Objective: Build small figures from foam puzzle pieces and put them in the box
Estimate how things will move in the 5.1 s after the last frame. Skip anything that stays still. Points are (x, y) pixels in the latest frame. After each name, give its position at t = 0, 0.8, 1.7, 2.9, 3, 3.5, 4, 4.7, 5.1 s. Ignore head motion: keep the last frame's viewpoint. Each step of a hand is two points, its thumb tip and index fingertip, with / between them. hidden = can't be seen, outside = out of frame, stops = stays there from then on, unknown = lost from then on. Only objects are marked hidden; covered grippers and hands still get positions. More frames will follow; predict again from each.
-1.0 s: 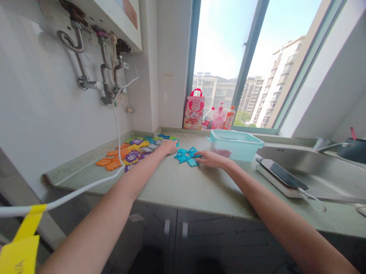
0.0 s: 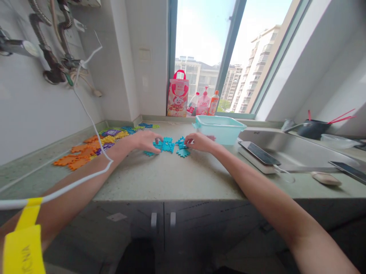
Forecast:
teal foam puzzle piece: (159, 145) (157, 147) hidden (152, 148) (153, 147) (155, 134) (165, 136) (168, 146) (168, 144)
teal foam puzzle piece: (183, 153) (183, 153) hidden (182, 156) (182, 156) (180, 155) (172, 143) (167, 151) (168, 152)
left hand: (160, 152)/(162, 143) (163, 137)/(163, 136) (166, 148)/(166, 149) (156, 144)/(150, 143) (157, 146)/(149, 144) (156, 139)/(157, 137) (166, 136)/(166, 130) (165, 145)/(168, 142) (163, 144)/(167, 140)
right hand: (188, 145)/(185, 145) (185, 148)/(185, 147) (173, 154)/(168, 151) (183, 152)/(186, 152) (181, 156)/(185, 153) (183, 161)/(184, 154) (178, 138)/(180, 139) (172, 147)/(175, 147) (171, 146)/(176, 149)

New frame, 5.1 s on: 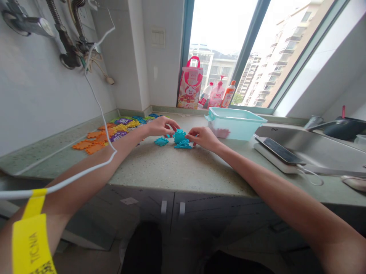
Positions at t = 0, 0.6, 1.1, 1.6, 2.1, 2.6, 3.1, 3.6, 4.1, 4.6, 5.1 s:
teal foam puzzle piece: (161, 142) (157, 137) (184, 132) (181, 131) (179, 133) (179, 133) hidden hidden hidden hidden hidden
teal foam puzzle piece: (169, 135) (169, 135) (169, 135) (169, 135) (171, 134) (171, 115) (184, 126) (182, 136) (182, 136) (182, 136) hidden
teal foam puzzle piece: (178, 131) (178, 131) hidden hidden hidden hidden hidden hidden (170, 131) (184, 120) (182, 135)
left hand: (174, 135)/(178, 131) (163, 138)/(158, 135) (188, 133)/(189, 129) (179, 123)/(177, 122) (170, 136)/(165, 135) (170, 119)/(169, 118) (175, 121)/(181, 118) (172, 134)/(177, 132) (172, 134)/(171, 131) (186, 122)/(184, 113) (182, 127)/(181, 126)
right hand: (183, 137)/(187, 140) (190, 130)/(189, 132) (185, 131)/(182, 124) (186, 131)/(186, 132) (187, 138)/(189, 141) (190, 127)/(190, 132) (187, 127)/(190, 130) (189, 135)/(189, 134) (189, 135)/(187, 132) (191, 124)/(188, 118) (188, 134)/(188, 134)

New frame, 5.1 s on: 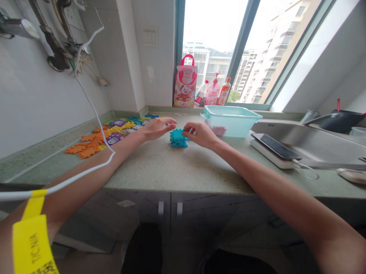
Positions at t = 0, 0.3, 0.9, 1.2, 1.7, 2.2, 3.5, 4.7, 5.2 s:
left hand: (177, 127)/(177, 125) (175, 145)/(178, 131) (174, 146)/(177, 139) (175, 147)/(179, 138) (176, 149)/(176, 141) stops
right hand: (183, 134)/(184, 134) (184, 136)/(183, 133) (186, 134)/(183, 137) (178, 141)/(180, 138) (179, 144)/(182, 140) (178, 144)/(181, 139) (179, 144)/(182, 139) (178, 144)/(184, 142) (178, 146)/(179, 139)

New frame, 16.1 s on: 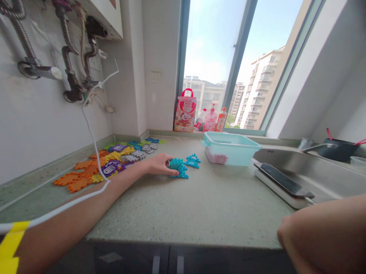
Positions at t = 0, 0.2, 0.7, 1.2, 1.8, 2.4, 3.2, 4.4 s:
stack of teal foam puzzle pieces: (178, 167) (180, 166) (179, 166) (179, 163) (181, 162) (181, 164) (184, 164) (184, 166)
left hand: (180, 175)/(173, 170) (179, 174)/(173, 169) (180, 174)/(174, 170) (181, 173)/(171, 168) (176, 172)/(178, 163) (179, 176)/(178, 165) (181, 175)/(179, 163) (175, 173)/(172, 163)

